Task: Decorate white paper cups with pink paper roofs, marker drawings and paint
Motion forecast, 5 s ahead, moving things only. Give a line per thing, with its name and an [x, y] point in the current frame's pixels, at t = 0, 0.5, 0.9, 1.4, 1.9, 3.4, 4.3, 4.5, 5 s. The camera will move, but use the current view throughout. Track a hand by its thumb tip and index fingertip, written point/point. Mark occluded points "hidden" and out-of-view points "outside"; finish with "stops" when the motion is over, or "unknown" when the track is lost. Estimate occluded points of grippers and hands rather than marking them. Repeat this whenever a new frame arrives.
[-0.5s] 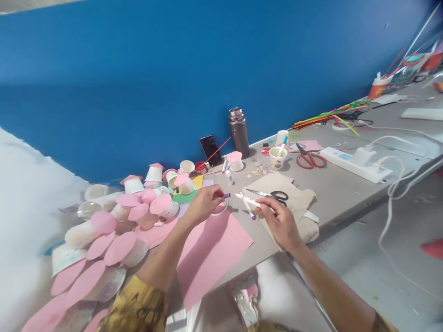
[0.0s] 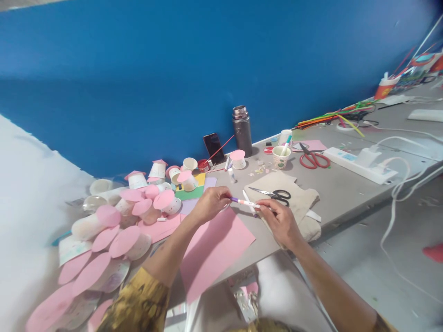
white marker pen: [247, 204] [244, 191] [232, 195] stops
purple marker cap: [234, 199] [230, 186] [219, 188] stops
black-handled scissors: [273, 194] [273, 194] [273, 194] [277, 195] [283, 191] [266, 298] [267, 294] stops
large pink paper sheet: [215, 243] [215, 243] [215, 243] [212, 243] [213, 241] [207, 249] stops
shiny silver bangle: [220, 203] [220, 203] [220, 203] [220, 203] [231, 214] [236, 219] stops
left hand: [228, 200]/[231, 203] [216, 205]/[219, 194] [214, 300]/[213, 269] [193, 295]/[203, 291] [182, 293]/[193, 292] [237, 289]/[244, 314] [235, 291]/[241, 314] [234, 289]/[241, 315] [233, 288]/[238, 310]
right hand: [260, 206]/[255, 206] [254, 197]/[249, 192] [259, 196]/[255, 190] [280, 205]/[281, 197] [288, 196]/[291, 196] [259, 304]/outside [261, 302]/outside [265, 303]/outside [262, 300]/outside

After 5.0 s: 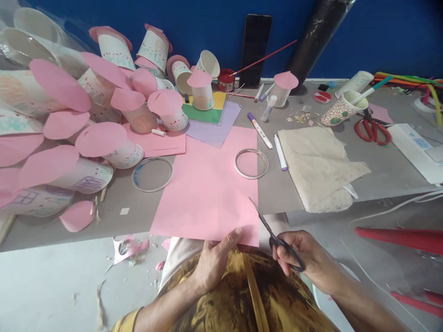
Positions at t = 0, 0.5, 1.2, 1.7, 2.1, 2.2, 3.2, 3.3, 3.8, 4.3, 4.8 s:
black-handled scissors: [274, 237] [276, 235] [279, 230] [277, 225] [277, 222] [278, 222] [276, 210] [276, 209] [276, 207] [271, 204] [270, 204]
left hand: [242, 228]/[240, 244] [239, 229]/[240, 248] [236, 226]/[238, 236] [235, 226]/[239, 230] [236, 226]/[242, 232] [237, 227]/[242, 232] [237, 226]/[243, 236] [237, 226]/[243, 237] [236, 227]/[243, 244] [235, 226]/[242, 234] [234, 226]/[243, 237]
right hand: [275, 247]/[285, 272] [277, 247]/[292, 265] [278, 244]/[299, 251] [277, 239]/[291, 246] [278, 238]/[293, 247] [278, 238]/[294, 247] [279, 225]/[295, 230] [279, 224]/[296, 230] [278, 222]/[296, 227] [274, 215]/[289, 223] [273, 216]/[295, 222]

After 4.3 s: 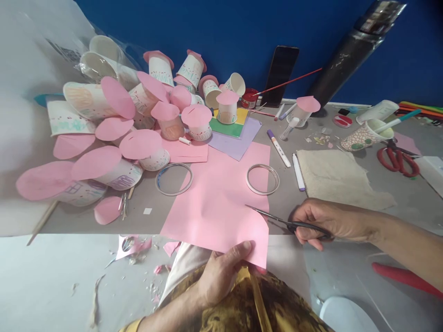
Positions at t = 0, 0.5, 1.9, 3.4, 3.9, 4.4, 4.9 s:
black-handled scissors: [289, 224] [288, 224] [285, 220] [311, 247] [299, 238] [298, 239] [297, 241]
left hand: [251, 241]/[256, 250] [250, 241]/[257, 254] [249, 244]/[254, 261] [267, 266]/[265, 277] [266, 268]/[265, 279] [267, 269]/[265, 277] [271, 272]/[266, 282]
right hand: [293, 236]/[307, 247] [292, 238]/[313, 246] [288, 233]/[312, 239] [333, 274]/[340, 258] [315, 258]/[326, 244] [314, 264]/[322, 245] [314, 264]/[326, 243]

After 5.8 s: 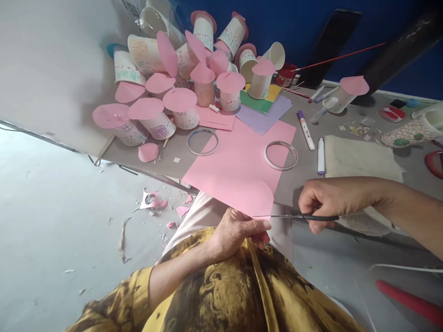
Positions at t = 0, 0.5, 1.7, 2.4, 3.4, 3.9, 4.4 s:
black-handled scissors: [301, 217] [301, 220] [276, 242] [271, 241] [267, 244] stops
left hand: [278, 226]/[269, 232] [278, 225]/[271, 230] [248, 207]/[248, 215] [247, 210]/[248, 218] [245, 208]/[242, 220] [244, 209]/[245, 218] [252, 213]/[252, 224]
right hand: [309, 236]/[328, 225] [305, 239]/[325, 230] [277, 259]/[284, 266] [265, 254]/[284, 269] [261, 257]/[277, 273] [260, 258]/[277, 274] [261, 256]/[273, 278]

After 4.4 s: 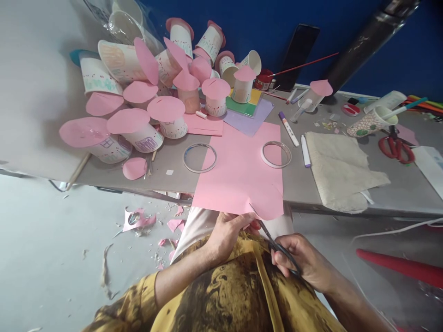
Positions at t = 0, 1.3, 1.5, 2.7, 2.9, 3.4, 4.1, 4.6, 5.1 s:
black-handled scissors: [273, 243] [274, 244] [273, 244] [274, 240] [275, 237] [277, 235] [276, 233] [278, 233] [281, 227]
large pink paper sheet: [241, 168] [245, 168] [244, 168] [251, 168] [253, 169] stops
silver bangle with blue marks: [199, 158] [202, 161] [202, 161] [208, 165] [210, 167] [211, 168] [212, 172] [212, 176] [217, 180]
shiny silver bangle: [276, 154] [276, 154] [276, 154] [276, 154] [276, 154] [276, 154] [286, 146] [288, 144] [288, 140]
left hand: [256, 214]/[258, 225] [254, 210]/[254, 221] [253, 209]/[253, 220] [237, 203]/[241, 217] [242, 205]/[244, 219] [240, 204]/[246, 217] [245, 208]/[246, 222] [229, 202]/[227, 217] [239, 204]/[231, 225]
right hand: [272, 254]/[285, 273] [272, 254]/[283, 275] [271, 252]/[283, 277] [272, 245]/[271, 267] [274, 242]/[269, 262] [274, 238]/[270, 259] [274, 236]/[269, 257] [277, 236]/[267, 251] [283, 227]/[269, 243]

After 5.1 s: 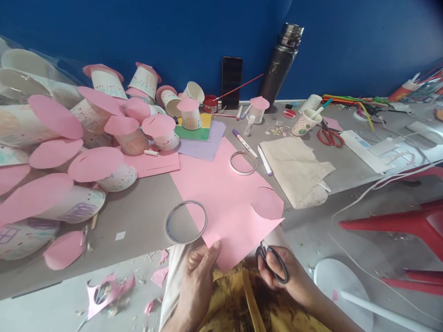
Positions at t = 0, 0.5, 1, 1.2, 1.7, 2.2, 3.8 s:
black-handled scissors: [265, 250] [269, 248] [270, 247] [270, 247] [272, 248] [273, 251] [275, 262]
large pink paper sheet: [224, 195] [226, 198] [226, 198] [226, 198] [226, 199] [225, 201] [226, 204]
silver bangle with blue marks: [186, 222] [189, 228] [191, 229] [191, 230] [191, 232] [191, 234] [195, 241]
left hand: [217, 241]/[215, 269] [227, 245]/[225, 273] [228, 246]/[227, 271] [227, 248]/[227, 268] [227, 249]/[225, 274] [232, 251]/[231, 275] [239, 256]/[239, 260]
right hand: [265, 252]/[261, 272] [269, 247]/[262, 268] [267, 248]/[263, 268] [267, 249]/[264, 269] [269, 246]/[262, 268] [266, 248]/[266, 271] [253, 259]/[266, 270]

